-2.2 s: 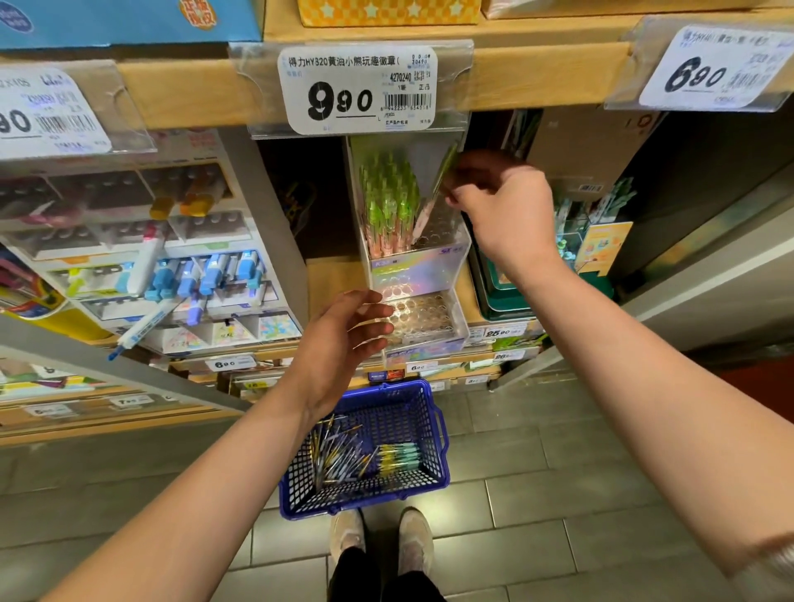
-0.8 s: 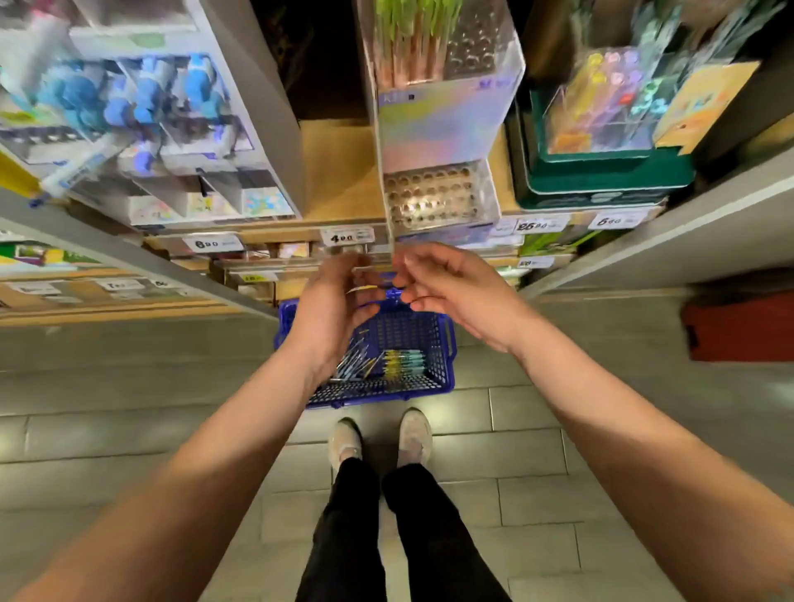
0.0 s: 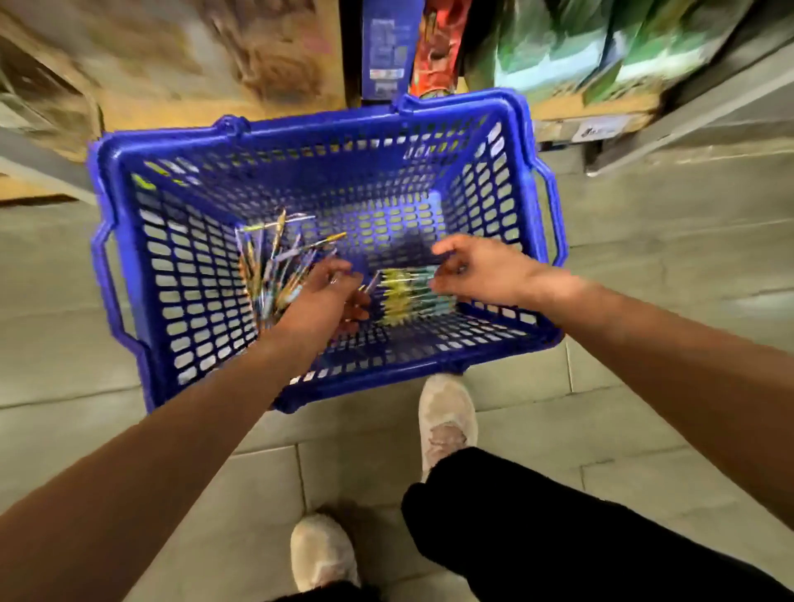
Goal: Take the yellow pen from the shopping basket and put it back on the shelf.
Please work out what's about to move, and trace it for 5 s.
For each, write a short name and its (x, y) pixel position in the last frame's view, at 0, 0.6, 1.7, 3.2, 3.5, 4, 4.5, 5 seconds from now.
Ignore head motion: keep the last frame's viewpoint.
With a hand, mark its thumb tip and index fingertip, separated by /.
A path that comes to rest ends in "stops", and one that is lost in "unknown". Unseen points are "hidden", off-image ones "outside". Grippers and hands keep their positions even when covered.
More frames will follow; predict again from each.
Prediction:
bunch of yellow and teal pens: (414, 290) (414, 290) (414, 290) (313, 261) (314, 262) (308, 262) (311, 266) (312, 256)
yellow and teal pen: hidden hidden hidden hidden (412, 264) (317, 270) hidden hidden
yellow and teal pen: hidden hidden hidden hidden hidden (407, 286) (407, 276) (321, 268)
left hand: (356, 275)/(354, 271) (342, 278)/(345, 280) (342, 245)/(350, 255) (337, 247)/(341, 254) (325, 246)/(337, 252) (319, 238)/(325, 245) (328, 248)/(338, 254) (323, 234)/(332, 239)
right hand: (428, 285)/(430, 256) (412, 284)/(416, 253) (345, 272)/(343, 272) (401, 284)/(406, 277) (387, 259)/(398, 257) (343, 255)/(339, 256) (397, 265)/(407, 261) (322, 254)/(319, 253)

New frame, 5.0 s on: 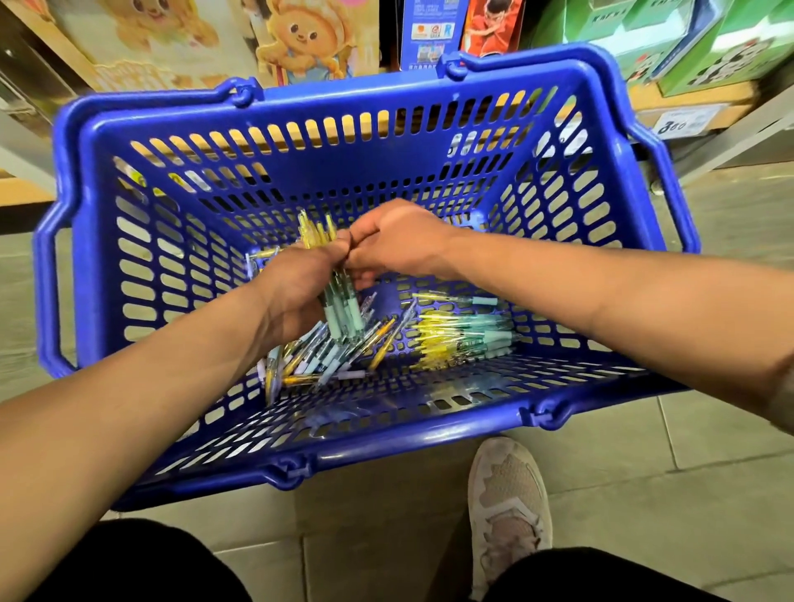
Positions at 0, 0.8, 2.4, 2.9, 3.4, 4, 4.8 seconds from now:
bunch of yellow and teal pens: (333, 281) (329, 282) (336, 279) (325, 293) (323, 291) (321, 282) (313, 282)
yellow and teal pen: (457, 299) (422, 276) hidden hidden hidden hidden hidden
yellow and teal pen: hidden hidden hidden hidden (439, 302) (331, 272) hidden
yellow and teal pen: hidden hidden hidden hidden hidden (459, 323) (403, 283)
left hand: (347, 239)/(358, 251) (345, 250)/(355, 252) (350, 239)/(353, 252) (363, 256)/(333, 264) (348, 262)/(350, 269) (340, 241)/(329, 254) (331, 250)/(334, 253)
right hand: (345, 266)/(341, 265) (404, 273)/(416, 274) (353, 254)/(350, 257) (438, 306)/(442, 303) (445, 305)/(453, 301) (338, 266)/(339, 268) (391, 279)/(398, 279)

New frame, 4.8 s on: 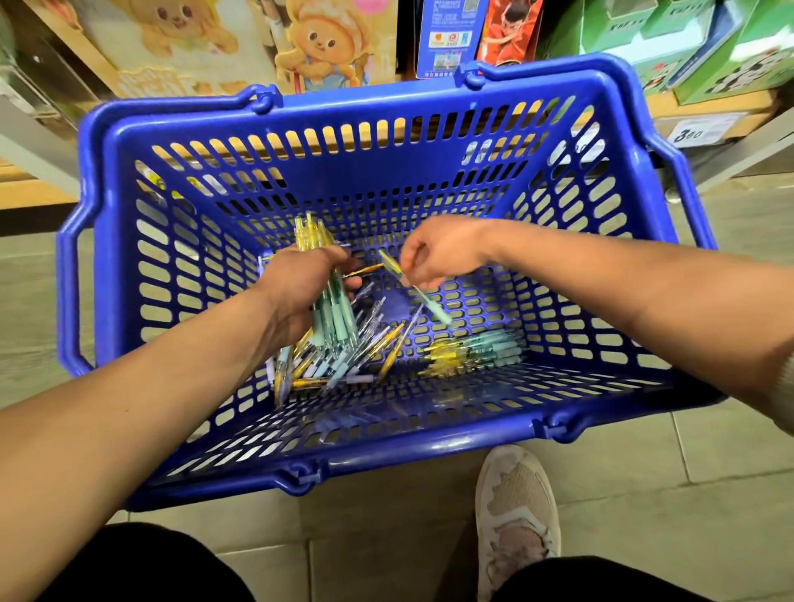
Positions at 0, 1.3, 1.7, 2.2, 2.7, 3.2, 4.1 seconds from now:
bunch of yellow and teal pens: (325, 285) (326, 302) (328, 302) (328, 302) (331, 301) (346, 275) hidden
yellow and teal pen: hidden hidden hidden hidden (465, 327) (440, 254) hidden
left hand: (344, 254)/(347, 257) (356, 272)/(355, 279) (358, 272)/(358, 278) (358, 272)/(359, 279) (363, 272)/(362, 278) (377, 247)/(377, 253) unknown

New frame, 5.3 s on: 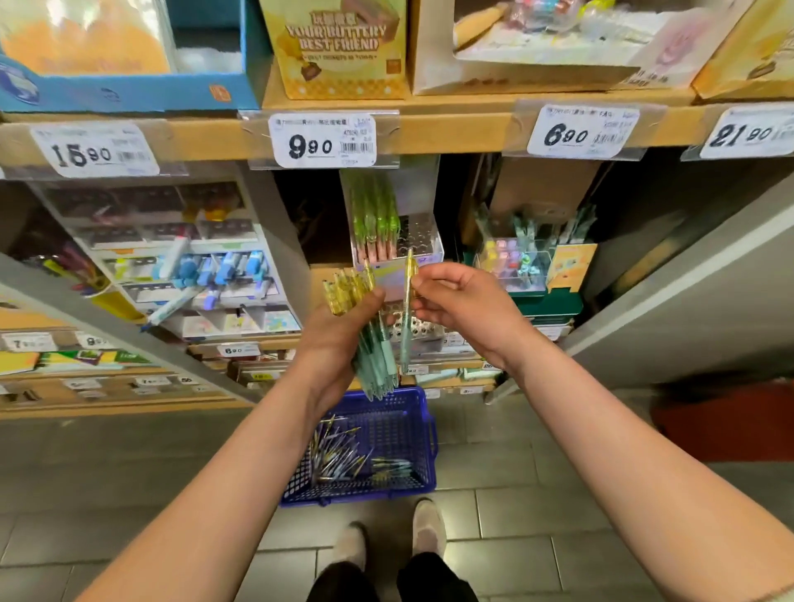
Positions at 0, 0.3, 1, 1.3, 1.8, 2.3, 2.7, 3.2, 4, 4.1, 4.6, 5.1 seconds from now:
bunch of yellow and teal pens: (363, 333) (373, 308) (380, 306) (384, 305) (391, 300) (386, 308) (383, 309) (384, 302) (378, 304) (377, 304) (377, 306) (389, 311)
yellow and teal pen: (407, 310) (428, 239) (397, 209) stops
yellow and teal pen: hidden hidden hidden (399, 292) (406, 282) (429, 176) (407, 207) stops
yellow and teal pen: hidden hidden hidden hidden hidden hidden (405, 305) (402, 292) (441, 180) (431, 182) (418, 206) (417, 208)
left hand: (387, 292)/(386, 294) (390, 276)/(390, 280) (398, 276)/(397, 278) (400, 275)/(400, 275) (402, 266)/(408, 265) (399, 278)/(399, 280) (395, 279)/(396, 279) (394, 269)/(399, 264) (394, 271)/(390, 280) (393, 271)/(387, 279) (394, 274)/(391, 277) (411, 285)/(409, 277)
right hand: (416, 286)/(412, 281) (439, 222)/(435, 226) (400, 196)/(399, 196) (407, 208)/(407, 219) (405, 265)/(400, 264) (439, 165)/(436, 164) (410, 196)/(408, 194) (407, 258)/(398, 259) (452, 172)/(450, 168) (442, 173)/(441, 168) (428, 208)/(424, 212) (381, 267)/(401, 282)

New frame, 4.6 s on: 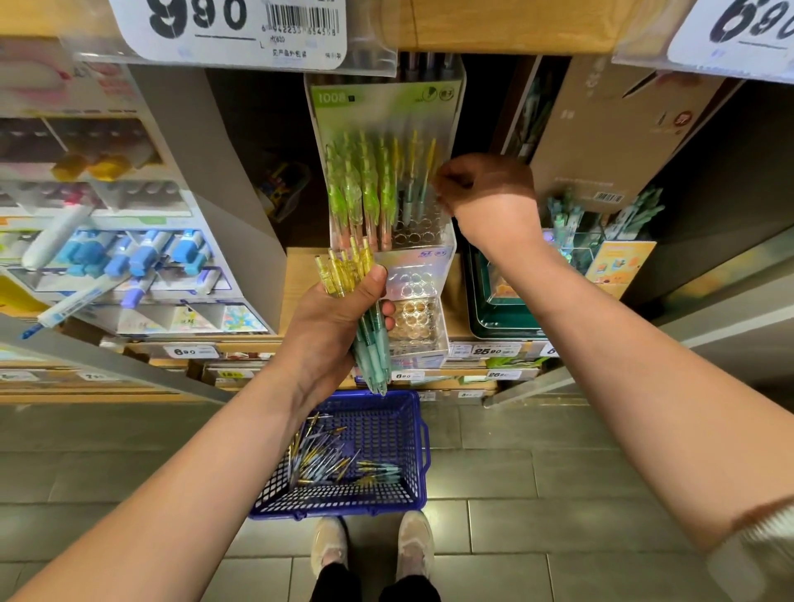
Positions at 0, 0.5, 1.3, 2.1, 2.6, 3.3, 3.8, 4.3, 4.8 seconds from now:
bunch of yellow and teal pens: (361, 319) (378, 325) (360, 318) (365, 340) (367, 332) (356, 331) (358, 334) (356, 330) (364, 328)
yellow and teal pen: hidden (393, 319) (465, 162) (441, 180) (440, 179) hidden hidden hidden hidden
yellow and teal pen: hidden hidden hidden (384, 330) (390, 319) (445, 153) (399, 188) stops
yellow and teal pen: hidden hidden hidden hidden hidden hidden (378, 319) (381, 302) (393, 283)
left hand: (387, 274)/(382, 278) (410, 290)/(409, 276) (380, 277)/(385, 279) (382, 296)/(394, 297) (392, 294)/(401, 294) (372, 274)/(387, 281) (376, 296)/(388, 287) (374, 274)/(393, 283) (387, 273)/(402, 276)
right hand: (439, 181)/(433, 186) (369, 262)/(397, 284) (483, 148)/(481, 140) (450, 172)/(444, 194) (380, 276)/(389, 298) (460, 144)/(460, 139) (410, 179)/(406, 172) (396, 229)/(399, 235) (398, 252)/(404, 246)

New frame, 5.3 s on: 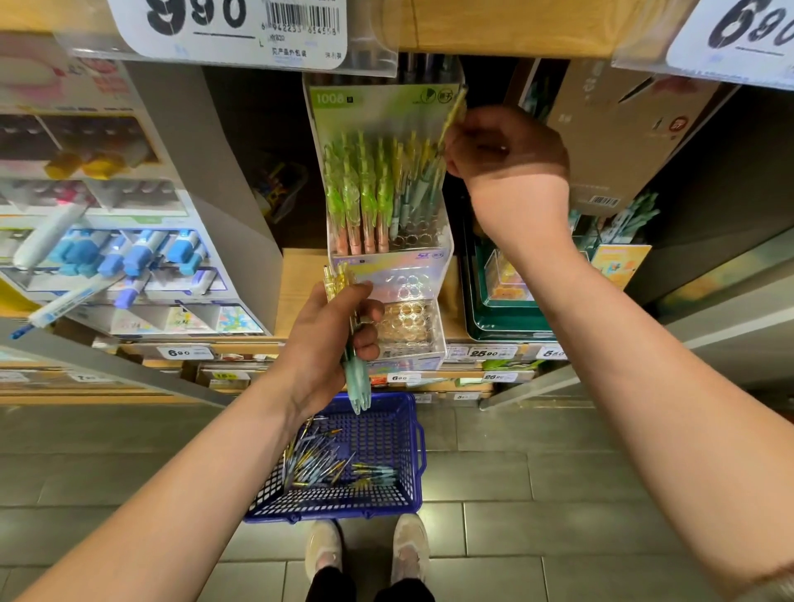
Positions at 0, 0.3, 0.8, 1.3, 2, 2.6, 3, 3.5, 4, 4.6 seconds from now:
bunch of yellow and teal pens: (349, 338) (353, 340) (361, 333) (369, 332) (361, 337) (372, 315) hidden hidden hidden hidden
yellow and teal pen: (437, 155) (412, 186) (411, 185) (411, 185) (411, 185) hidden hidden hidden hidden hidden
yellow and teal pen: hidden hidden (371, 302) (392, 284) (428, 185) (425, 189) (425, 189) (425, 189) (425, 189) hidden
yellow and teal pen: hidden hidden hidden hidden (376, 317) (392, 277) (424, 242) (466, 157) (438, 195) (445, 180)
yellow and teal pen: hidden hidden hidden hidden (356, 340) (367, 321) (372, 324) (388, 319) (395, 295) (411, 238)
left hand: (372, 288)/(364, 288) (372, 289)/(372, 291) (374, 285)/(385, 276) (384, 277)/(404, 284) (375, 301)/(403, 297) (389, 270)/(402, 269) (387, 262)/(413, 282) (388, 287)/(391, 278) (399, 270)/(407, 254) (396, 264)/(407, 262)
right hand: (451, 138)/(451, 134) (423, 171)/(424, 163) (401, 220)/(405, 236) (409, 255)/(405, 249) (440, 170)/(438, 162) (432, 206)/(428, 213) (444, 216)/(440, 211) (485, 138)/(484, 134) (448, 180)/(448, 175) (420, 219)/(419, 218)

